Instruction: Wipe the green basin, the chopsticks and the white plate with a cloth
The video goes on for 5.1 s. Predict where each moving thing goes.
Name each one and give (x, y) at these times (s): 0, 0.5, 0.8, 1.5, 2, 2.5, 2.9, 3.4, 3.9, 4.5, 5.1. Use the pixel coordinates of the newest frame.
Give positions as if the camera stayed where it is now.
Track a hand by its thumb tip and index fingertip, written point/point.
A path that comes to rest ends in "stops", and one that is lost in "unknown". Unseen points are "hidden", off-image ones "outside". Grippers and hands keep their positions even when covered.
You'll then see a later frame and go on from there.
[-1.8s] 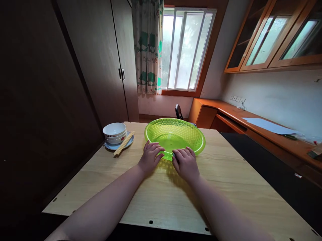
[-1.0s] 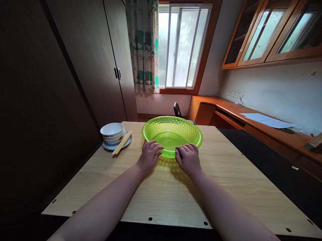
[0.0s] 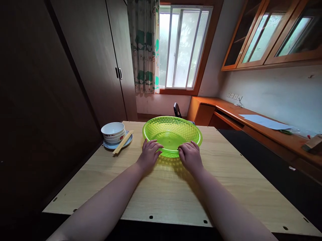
small blue-grey cloth: (179, 149) (179, 149) (184, 147) (183, 148) (185, 147) (187, 146) (177, 150) (184, 147) (186, 146) (184, 147) (182, 148)
right hand: (180, 148)/(178, 150) (181, 149)/(177, 149) (187, 146)/(183, 147) (185, 148)/(182, 149) (188, 146)/(185, 148) (191, 144)/(187, 146) (178, 150)/(175, 150) (185, 147)/(182, 148) (189, 146)/(185, 147) (187, 147)/(184, 148) (183, 148)/(180, 149)

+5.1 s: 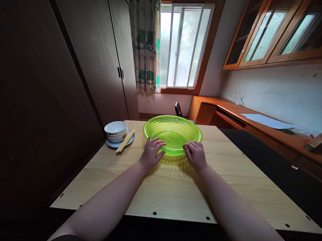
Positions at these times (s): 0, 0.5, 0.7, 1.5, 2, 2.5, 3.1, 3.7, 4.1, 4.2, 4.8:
small blue-grey cloth: (184, 147) (186, 146) (184, 147) (181, 147) (186, 146) (186, 145) (187, 144) (190, 142) (190, 142) (190, 141) (184, 145)
right hand: (185, 147)/(182, 148) (188, 145)/(184, 147) (185, 146)/(182, 147) (182, 147)/(179, 147) (187, 145)/(183, 146) (187, 145)/(183, 146) (188, 144)/(185, 145) (190, 143)/(186, 144) (190, 143)/(186, 144) (191, 143)/(187, 144) (185, 147)/(182, 145)

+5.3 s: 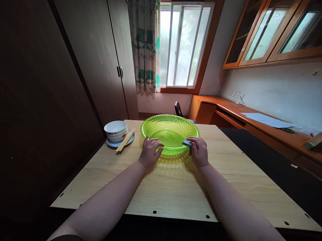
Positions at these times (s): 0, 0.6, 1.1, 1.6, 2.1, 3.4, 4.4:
small blue-grey cloth: (187, 143) (186, 144) (186, 143) (185, 143) (187, 142) (180, 145) (180, 144)
left hand: (162, 148)/(163, 147) (163, 148)/(163, 146) (163, 148)/(163, 147) (163, 148)/(163, 147) (163, 148)/(162, 147) (167, 151)/(169, 148) (165, 150)/(167, 148)
right hand: (192, 143)/(187, 141) (190, 144)/(185, 144) (189, 143)/(185, 143) (189, 143)/(184, 144) (191, 142)/(186, 142) (185, 145)/(180, 144) (185, 146)/(180, 144)

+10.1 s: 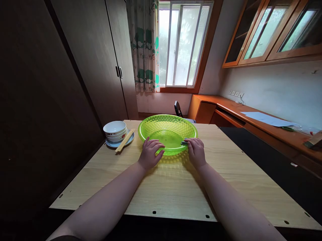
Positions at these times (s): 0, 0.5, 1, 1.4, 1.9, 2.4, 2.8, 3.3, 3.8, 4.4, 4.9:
small blue-grey cloth: (184, 143) (179, 145) (181, 145) (181, 144) (181, 144) (177, 145) (182, 143) (183, 143) (184, 143) (180, 145) (182, 144)
right hand: (189, 142)/(184, 141) (183, 146)/(179, 144) (185, 144)/(180, 143) (186, 144)/(181, 143) (186, 144)/(181, 143) (182, 147)/(177, 144) (186, 143)/(181, 142) (187, 143)/(182, 142) (188, 142)/(183, 141) (183, 146)/(179, 144) (186, 144)/(181, 143)

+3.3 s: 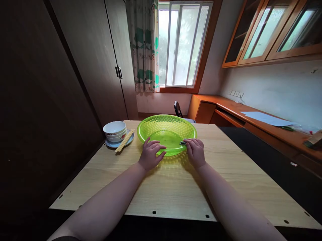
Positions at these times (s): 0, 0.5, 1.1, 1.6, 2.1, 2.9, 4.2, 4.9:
small blue-grey cloth: (183, 143) (184, 143) (180, 146) (181, 144) (182, 144) (177, 145) (184, 142) (179, 144)
right hand: (187, 143)/(182, 142) (188, 142)/(183, 142) (183, 146)/(179, 144) (186, 144)/(181, 143) (186, 143)/(182, 143) (181, 147)/(176, 143) (188, 143)/(183, 141) (181, 147)/(176, 143)

